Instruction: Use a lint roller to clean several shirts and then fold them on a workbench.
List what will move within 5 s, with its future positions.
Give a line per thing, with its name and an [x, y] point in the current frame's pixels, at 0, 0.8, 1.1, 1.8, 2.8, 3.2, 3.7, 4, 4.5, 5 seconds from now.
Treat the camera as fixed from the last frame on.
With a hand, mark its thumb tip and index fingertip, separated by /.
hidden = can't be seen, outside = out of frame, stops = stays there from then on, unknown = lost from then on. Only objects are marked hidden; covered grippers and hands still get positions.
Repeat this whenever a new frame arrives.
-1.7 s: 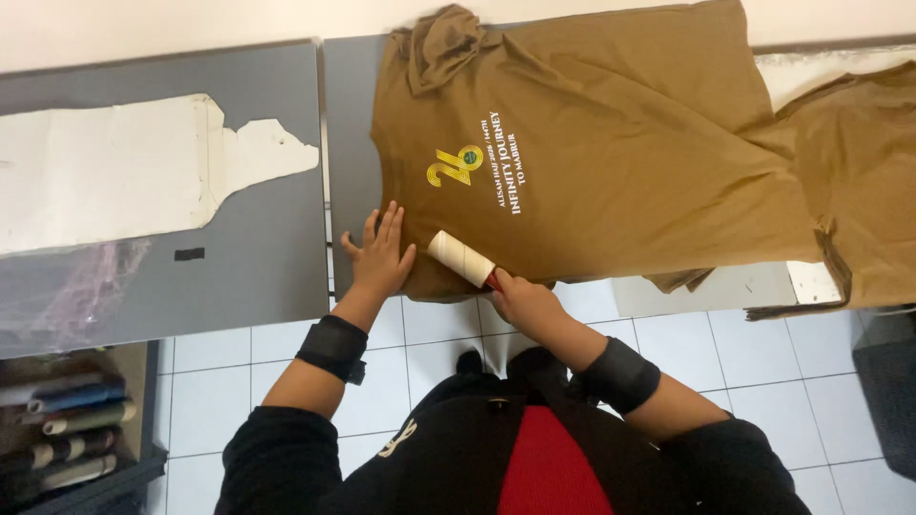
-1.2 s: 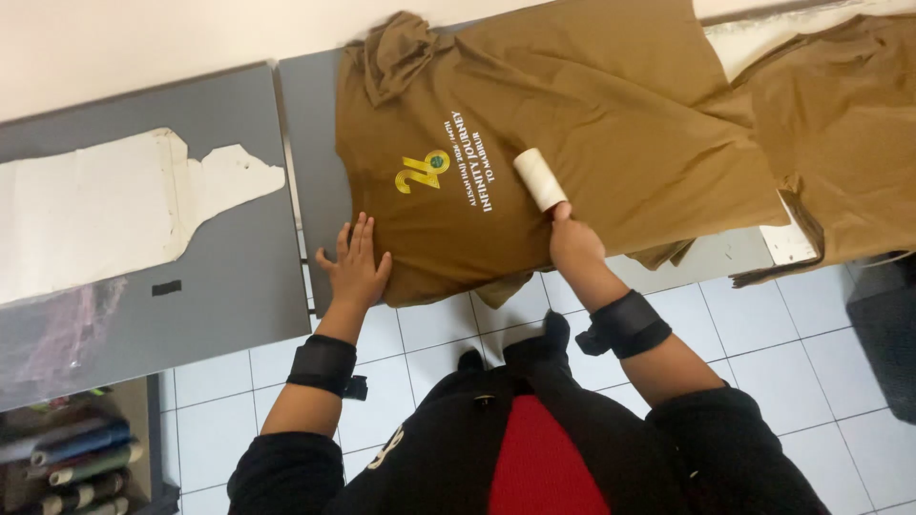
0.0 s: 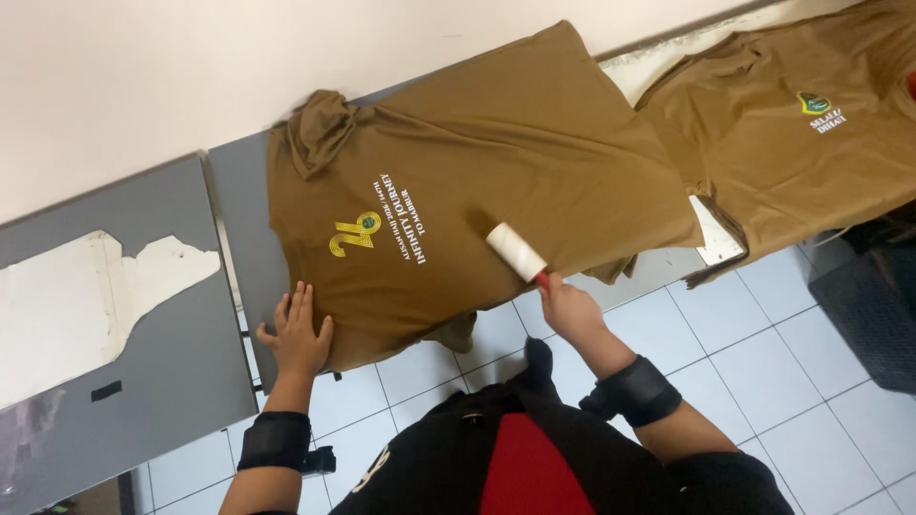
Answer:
white lint roller with red handle: [520, 255] [474, 270] [408, 291] [460, 254] [627, 181] [593, 157] [564, 155] [593, 87] [582, 127] [542, 217]
left hand: [327, 320]/[307, 287] [333, 327]/[313, 311] [326, 323]/[315, 308] [322, 328]/[318, 310] [327, 320]/[316, 287] [328, 320]/[312, 292] [332, 331]/[317, 302] [335, 336]/[320, 307] [332, 334]/[319, 304] [339, 323]/[322, 296]
right hand: [544, 290]/[556, 287] [506, 298]/[520, 290] [437, 316]/[451, 308] [487, 288]/[504, 281] [645, 218]/[665, 213] [624, 175]/[632, 170] [607, 151]/[616, 143] [622, 103]/[630, 100] [614, 149]/[628, 145] [575, 244]/[575, 210]

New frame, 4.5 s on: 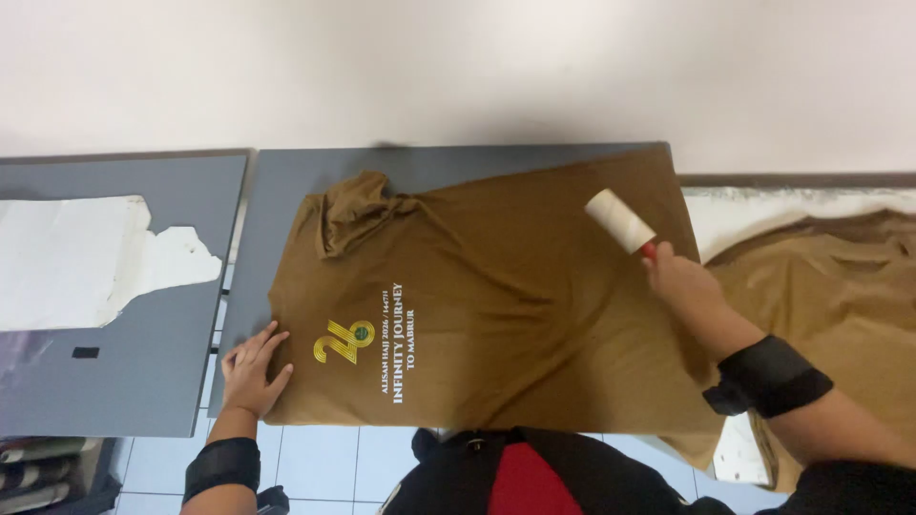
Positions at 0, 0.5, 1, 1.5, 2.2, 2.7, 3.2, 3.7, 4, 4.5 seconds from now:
white lint roller with red handle: [623, 223] [543, 320] [452, 388] [654, 361] [559, 366] [691, 363] [504, 358] [410, 380] [471, 353] [638, 325]
left hand: [291, 372]/[286, 337] [298, 366]/[289, 333] [324, 366]/[313, 333] [329, 368]/[318, 334] [325, 369]/[314, 336] [325, 369]/[314, 337] [320, 365]/[311, 332] [317, 358]/[307, 325] [321, 360]/[311, 328] [337, 367]/[328, 333]
right hand: [650, 261]/[668, 259] [569, 364]/[581, 325] [477, 447]/[462, 408] [634, 398]/[659, 408] [562, 413]/[583, 416] [683, 416]/[706, 405] [522, 412]/[528, 401] [441, 433]/[447, 416] [497, 408]/[500, 390] [641, 376]/[653, 369]

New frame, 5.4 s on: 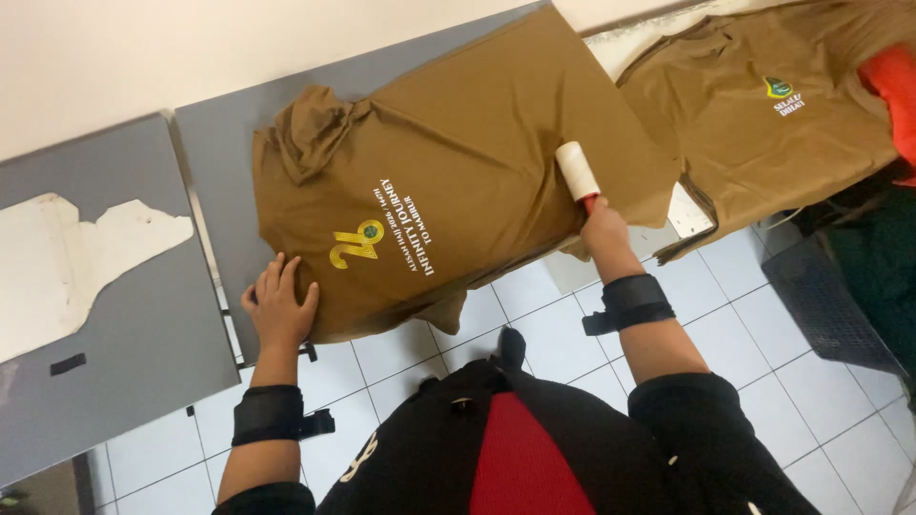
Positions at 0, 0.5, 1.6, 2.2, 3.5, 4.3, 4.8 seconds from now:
white lint roller with red handle: [578, 175] [449, 239] [362, 303] [415, 206] [469, 213] [602, 53] [547, 79]
brown T-shirt with yellow 26 print: [458, 179] [458, 179] [458, 179] [458, 179] [458, 179] [464, 183] [502, 193]
left hand: [315, 286]/[295, 259] [310, 287]/[289, 259] [288, 291]/[285, 263] [292, 292]/[276, 265] [284, 294]/[274, 274] [283, 240]/[264, 233] [306, 185]/[300, 169]
right hand: [596, 214]/[604, 204] [483, 279]/[487, 268] [410, 321]/[410, 310] [440, 249]/[446, 237] [502, 252]/[507, 243] [640, 82]/[637, 67] [589, 90]/[569, 76]

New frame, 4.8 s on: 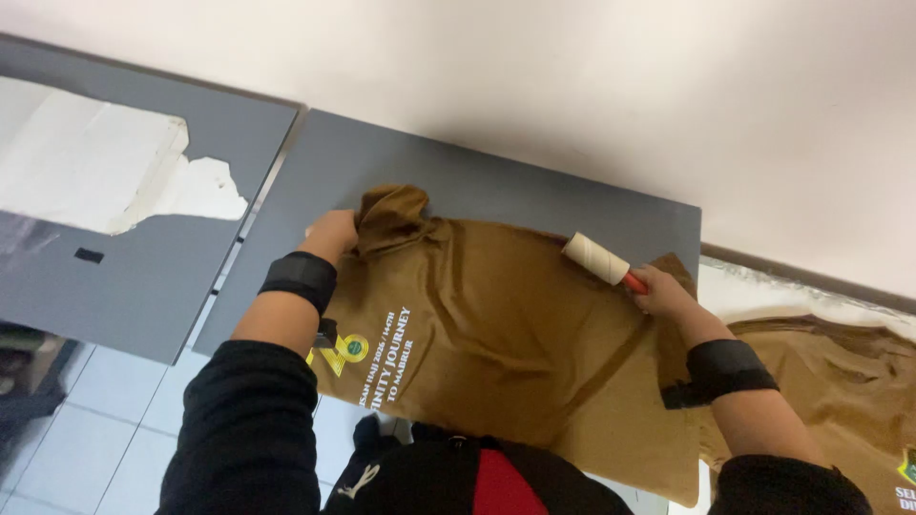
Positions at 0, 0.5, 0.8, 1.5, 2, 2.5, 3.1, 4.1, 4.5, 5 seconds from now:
white lint roller with red handle: [601, 262] [668, 157] [621, 184] [649, 388] [638, 410] [458, 366] [450, 354] [564, 376] [334, 342] [482, 329]
brown T-shirt with yellow 26 print: [501, 336] [501, 253] [501, 255] [495, 286] stops
left hand: [352, 233]/[357, 217] [316, 110]/[300, 82] [365, 159]/[335, 106] [367, 249]/[371, 177] [311, 308]/[347, 283] [288, 330]/[289, 295] [298, 325]/[300, 288] [299, 326]/[300, 291] [284, 314]/[286, 277] [302, 320]/[290, 276]
right hand: [632, 293]/[621, 271] [680, 203]/[679, 186] [648, 231]/[642, 206] [660, 438]/[666, 420] [640, 465]/[653, 465] [460, 425]/[479, 401] [454, 415]/[469, 389] [548, 427]/[574, 415] [346, 396]/[362, 372] [470, 378]/[492, 368]

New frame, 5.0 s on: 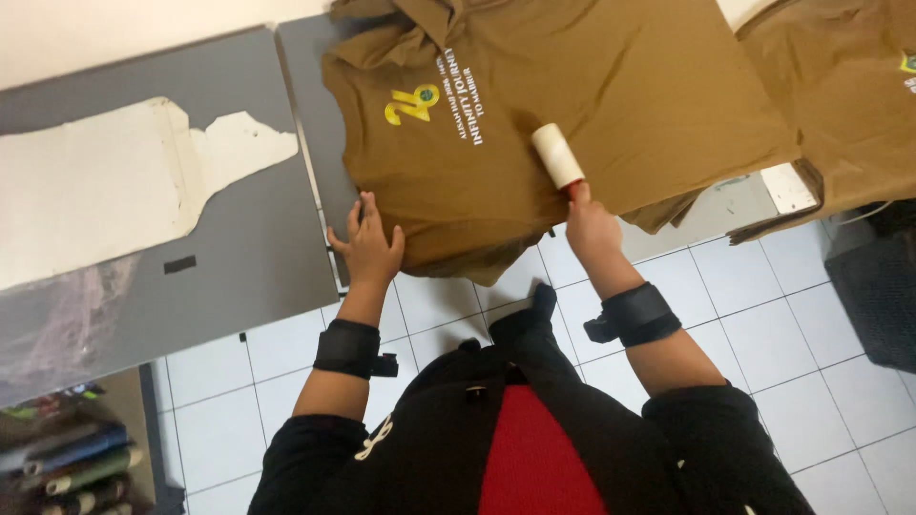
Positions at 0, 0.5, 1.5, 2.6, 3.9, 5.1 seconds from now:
white lint roller with red handle: [560, 159] [766, 142] [418, 238] [906, 141] outside [504, 102]
brown T-shirt with yellow 26 print: [551, 114] [551, 114] [551, 114] [551, 114] [564, 82] [556, 78]
left hand: [397, 230]/[365, 194] [409, 242]/[381, 204] [386, 235]/[354, 199] [412, 236]/[383, 203] [434, 104]/[410, 63] [502, 263]/[467, 205]
right hand: [571, 207]/[585, 189] [749, 190]/[769, 181] [454, 268]/[463, 247] [843, 182]/[869, 198] outside [546, 110]/[544, 96]

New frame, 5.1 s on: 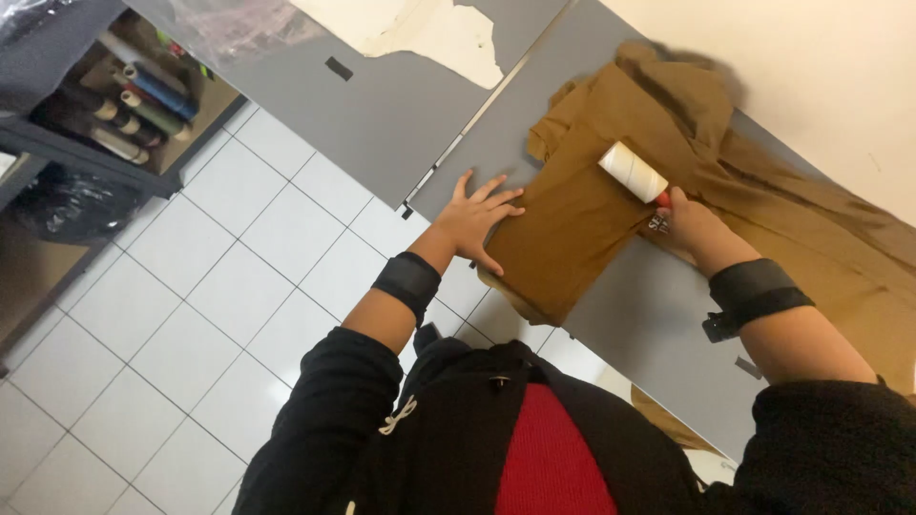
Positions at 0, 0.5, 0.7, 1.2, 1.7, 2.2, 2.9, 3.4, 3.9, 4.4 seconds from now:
white lint roller with red handle: [635, 175] [559, 278] [537, 301] [556, 278] [636, 175] [591, 139] [519, 322] [796, 412] [911, 402] [911, 386]
left hand: [495, 280]/[519, 212] [510, 238]/[520, 207] [498, 228]/[514, 198] [490, 236]/[508, 184] [489, 247]/[508, 189] [488, 245]/[505, 186] [500, 222]/[514, 194] [502, 228]/[516, 191] [476, 245]/[490, 202] [462, 252]/[478, 213]
right hand: [658, 215]/[669, 203] [588, 311]/[595, 301] [562, 335]/[571, 330] [579, 317]/[590, 312] [651, 211]/[662, 206] [616, 167]/[626, 166] [548, 351]/[559, 343] [776, 466]/[801, 472] [913, 434]/outside outside

